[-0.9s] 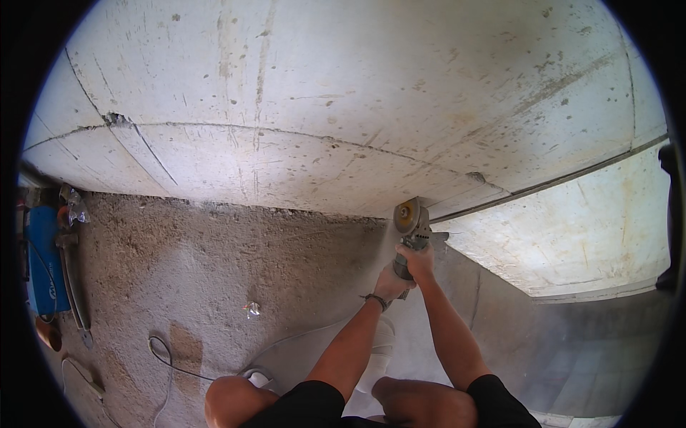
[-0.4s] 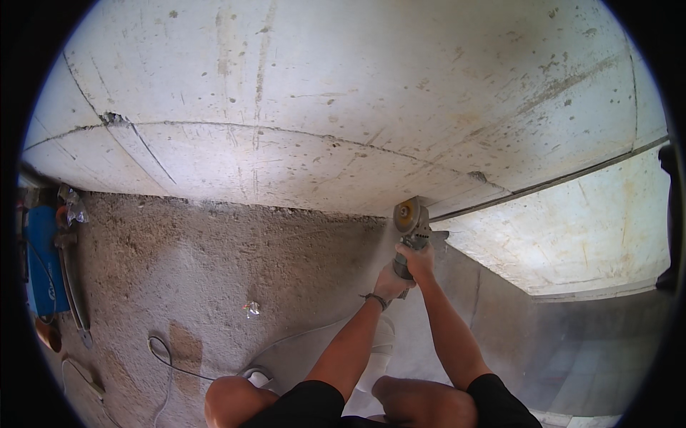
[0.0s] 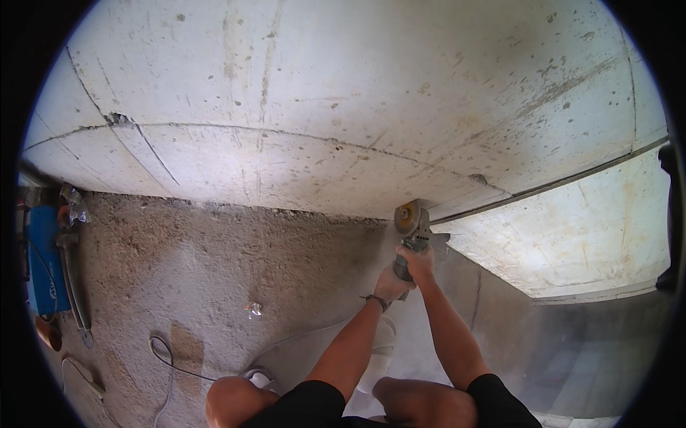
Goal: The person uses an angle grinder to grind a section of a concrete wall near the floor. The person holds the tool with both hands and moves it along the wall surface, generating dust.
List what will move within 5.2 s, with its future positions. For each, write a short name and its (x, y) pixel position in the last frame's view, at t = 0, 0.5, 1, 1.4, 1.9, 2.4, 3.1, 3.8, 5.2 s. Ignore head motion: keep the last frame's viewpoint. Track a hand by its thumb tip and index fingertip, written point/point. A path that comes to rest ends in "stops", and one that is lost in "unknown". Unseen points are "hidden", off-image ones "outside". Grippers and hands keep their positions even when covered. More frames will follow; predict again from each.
green angle grinder with yellow disc: (413, 238) (417, 246) (489, 280) (535, 315) (543, 359) (530, 360) (523, 363) outside (99, 354)
grinder's dusty black power cord: (311, 332) (313, 335) (355, 341) (394, 343) (443, 369) (442, 378) (359, 349) (149, 410) (178, 422)
left hand: (417, 287)/(409, 270) (424, 289)/(416, 271) (447, 317)/(443, 294) (475, 345)/(473, 320) (470, 362)/(472, 338) (444, 361)/(458, 342) (302, 370)/(292, 346) unknown
right hand: (398, 248)/(407, 242) (405, 253)/(413, 245) (457, 275)/(465, 268) (490, 302)/(497, 298) (503, 325)/(493, 320) (492, 332)/(482, 323) (512, 315)/(501, 301) (513, 298)/(479, 280) (482, 365)/(495, 341)

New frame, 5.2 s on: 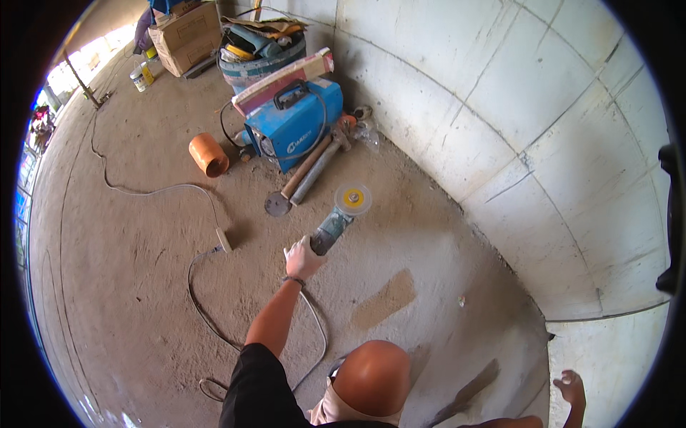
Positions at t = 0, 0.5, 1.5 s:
green angle grinder with yellow disc: (337, 220) (332, 241) (398, 235)
grinder's dusty black power cord: (319, 324) (320, 330) (390, 312)
left hand: (323, 260)/(310, 244) (316, 270)/(305, 253) (488, 297)/(492, 272)
right hand: (554, 383)/(563, 374) (537, 398)/(541, 387) (498, 288)/(484, 286)

